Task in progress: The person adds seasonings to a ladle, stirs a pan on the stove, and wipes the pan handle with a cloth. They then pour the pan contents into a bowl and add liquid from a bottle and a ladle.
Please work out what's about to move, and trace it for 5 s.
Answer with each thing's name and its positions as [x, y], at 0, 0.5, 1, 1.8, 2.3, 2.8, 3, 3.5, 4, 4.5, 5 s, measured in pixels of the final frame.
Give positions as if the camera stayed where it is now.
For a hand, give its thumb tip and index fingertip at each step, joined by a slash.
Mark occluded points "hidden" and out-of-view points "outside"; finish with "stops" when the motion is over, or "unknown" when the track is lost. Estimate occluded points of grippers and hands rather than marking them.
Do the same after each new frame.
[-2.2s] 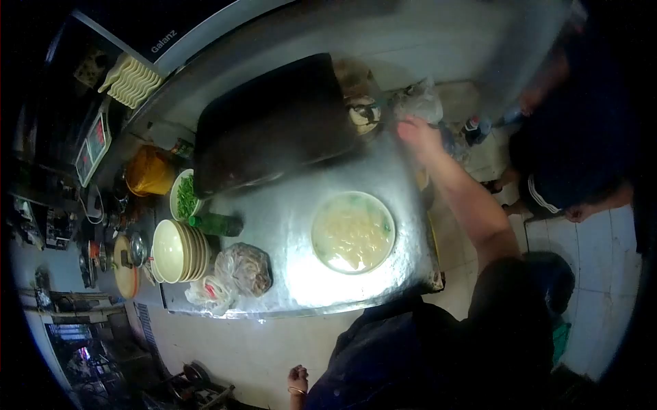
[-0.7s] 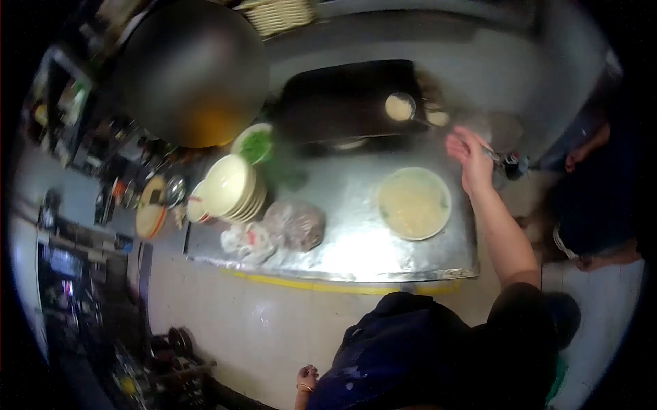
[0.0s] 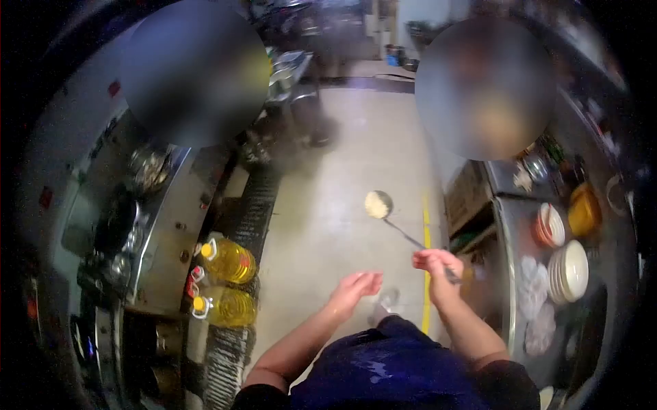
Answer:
long-handled steel ladle: [404, 235] [256, 139] [228, 102] [258, 71] [254, 72] [241, 74] [229, 81] [224, 84] [228, 83] [225, 81] [217, 80]
small metal seasoning spoon: hidden hidden [265, 58] [278, 58] [275, 55] [247, 53] [244, 57] [252, 70] [249, 65] [233, 66] hidden
left hand: [366, 276]/[375, 274] [266, 151]/[271, 152] [232, 106]/[235, 105] [256, 69]/[262, 71] [253, 70]/[258, 73] [238, 74]/[244, 75] [226, 81]/[232, 82] [219, 85]/[225, 87] [224, 85]/[230, 85] [222, 82]/[228, 82] [214, 82]/[220, 82]
right hand: [431, 256]/[421, 255] [278, 159]/[268, 142] [277, 91]/[276, 93] [285, 64]/[285, 66] [289, 59]/[288, 61] [261, 61]/[258, 59] [259, 61]/[258, 61] [263, 74]/[263, 75] [261, 66]/[260, 68] [241, 69]/[240, 68] [239, 71]/[239, 71]

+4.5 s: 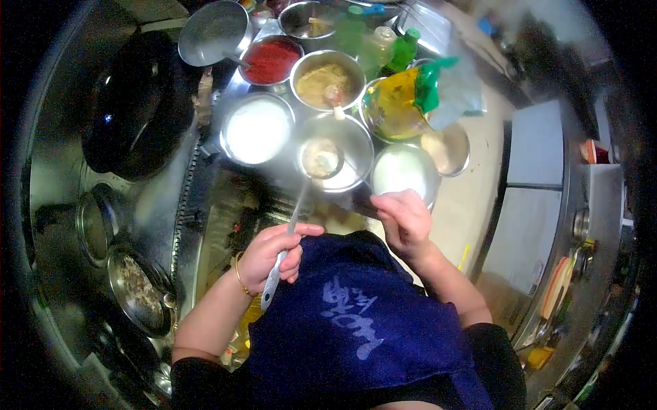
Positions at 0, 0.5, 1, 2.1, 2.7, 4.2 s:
long-handled steel ladle: [299, 205] [254, 175] [243, 157] [265, 152] [327, 239] outside
small metal seasoning spoon: [357, 182] hidden hidden hidden [430, 197] hidden
short pale-handled seasoning scoop: [336, 104] [327, 90] [328, 96] [332, 88] [380, 111] hidden
left hand: [296, 239]/[319, 233] [254, 210]/[277, 203] [244, 185]/[267, 176] [266, 176]/[289, 168] [329, 266]/[358, 262] outside
right hand: [387, 203]/[382, 195] [329, 99]/[326, 92] [341, 92]/[336, 90] [352, 115]/[344, 95] [441, 241]/[445, 220] outside

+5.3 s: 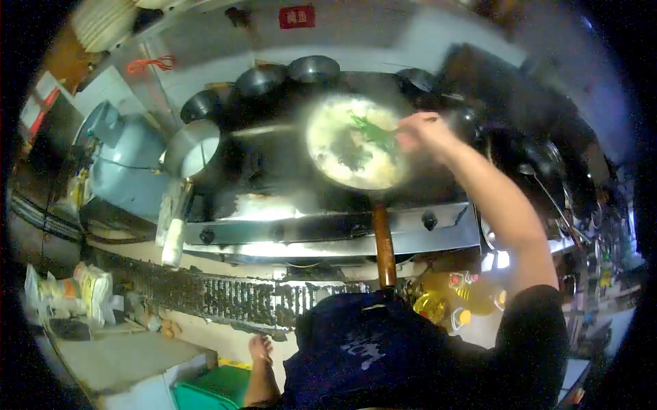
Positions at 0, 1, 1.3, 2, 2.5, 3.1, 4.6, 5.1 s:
long-handled steel ladle: [388, 133] [399, 123] [409, 125] [395, 131] [400, 169] [401, 126] [406, 121] [382, 150]
left hand: [259, 336]/[263, 339] [278, 333]/[278, 334] [281, 339]/[283, 340] [285, 345]/[286, 346] [279, 335]/[280, 335] [283, 338]/[284, 338] [280, 333]/[279, 334] [285, 337]/[284, 337]
right hand: [407, 118]/[401, 124] [419, 114]/[414, 117] [427, 119]/[422, 121] [420, 134]/[412, 130] [439, 193]/[427, 179] [422, 142]/[415, 131] [428, 142]/[422, 132] [407, 155]/[397, 151]

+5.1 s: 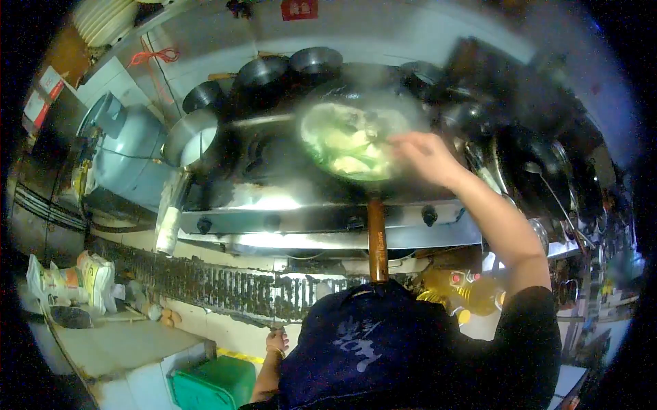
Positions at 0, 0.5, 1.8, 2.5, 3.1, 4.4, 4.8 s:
long-handled steel ladle: [378, 140] [418, 144] [421, 111] [435, 155] [407, 161] [358, 133] [353, 118]
left hand: [280, 329]/[279, 329] [277, 319]/[278, 321] [278, 317]/[280, 319] [279, 310]/[281, 313] [281, 316]/[283, 316] [283, 324]/[282, 326] [282, 322]/[283, 324]
right hand: [404, 147]/[394, 143] [459, 165]/[446, 150] [467, 127]/[455, 120] [479, 149]/[468, 151] [454, 149]/[443, 151] [404, 122]/[396, 124] [392, 110]/[384, 112]

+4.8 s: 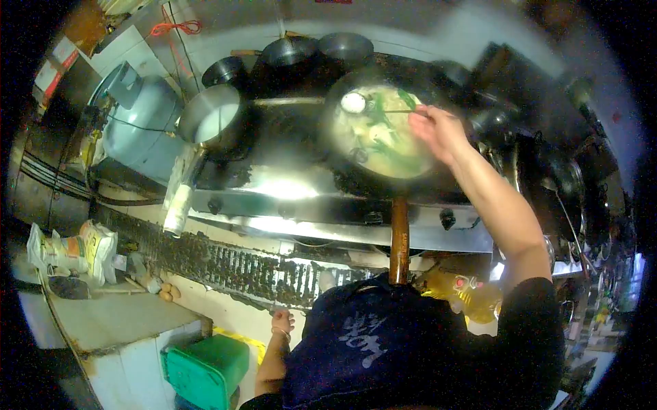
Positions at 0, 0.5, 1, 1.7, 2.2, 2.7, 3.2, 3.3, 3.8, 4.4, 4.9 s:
long-handled steel ladle: [386, 111] [385, 133] [428, 161] [554, 238] [544, 257] [505, 163] [419, 146] [421, 135] [425, 126] [414, 155] [454, 130]
left hand: [285, 309]/[286, 311] [286, 310]/[287, 313] [285, 297]/[287, 298] [303, 273]/[306, 278] [307, 278]/[304, 278] [306, 307]/[304, 308] [295, 308]/[295, 311] [289, 303]/[291, 305] [277, 290]/[279, 291] stops
right hand: [427, 108]/[418, 109] [431, 129]/[420, 128] [488, 171]/[473, 168] [568, 262]/[564, 256] [541, 268]/[538, 259] [543, 190]/[534, 183] [440, 168]/[434, 158] [440, 160]/[435, 148] [448, 140]/[443, 133] [444, 195]/[438, 177] [487, 156]/[481, 144]

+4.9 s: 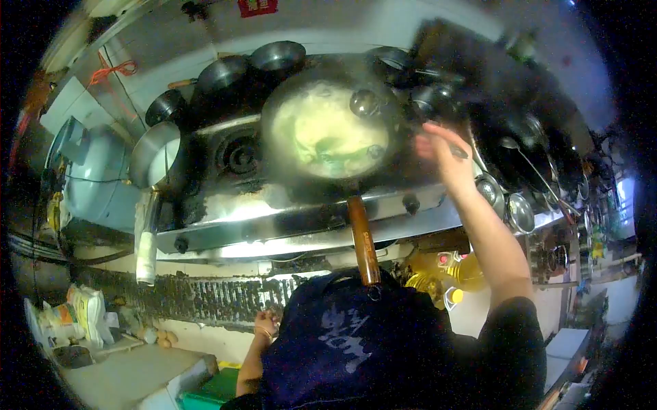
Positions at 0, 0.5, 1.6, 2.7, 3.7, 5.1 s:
long-handled steel ladle: [395, 119] [381, 133] [419, 317] [414, 369] [419, 147] [366, 127]
left hand: [267, 310]/[268, 310] [271, 315]/[272, 315] [277, 307]/[276, 308] [277, 305]/[280, 308] [319, 262]/[329, 264] [347, 246]/[348, 236]
right hand: [435, 137]/[426, 127] [416, 142]/[407, 136] [587, 268]/[587, 264] [600, 292]/[591, 302] [511, 163]/[493, 161] [391, 141]/[382, 135]

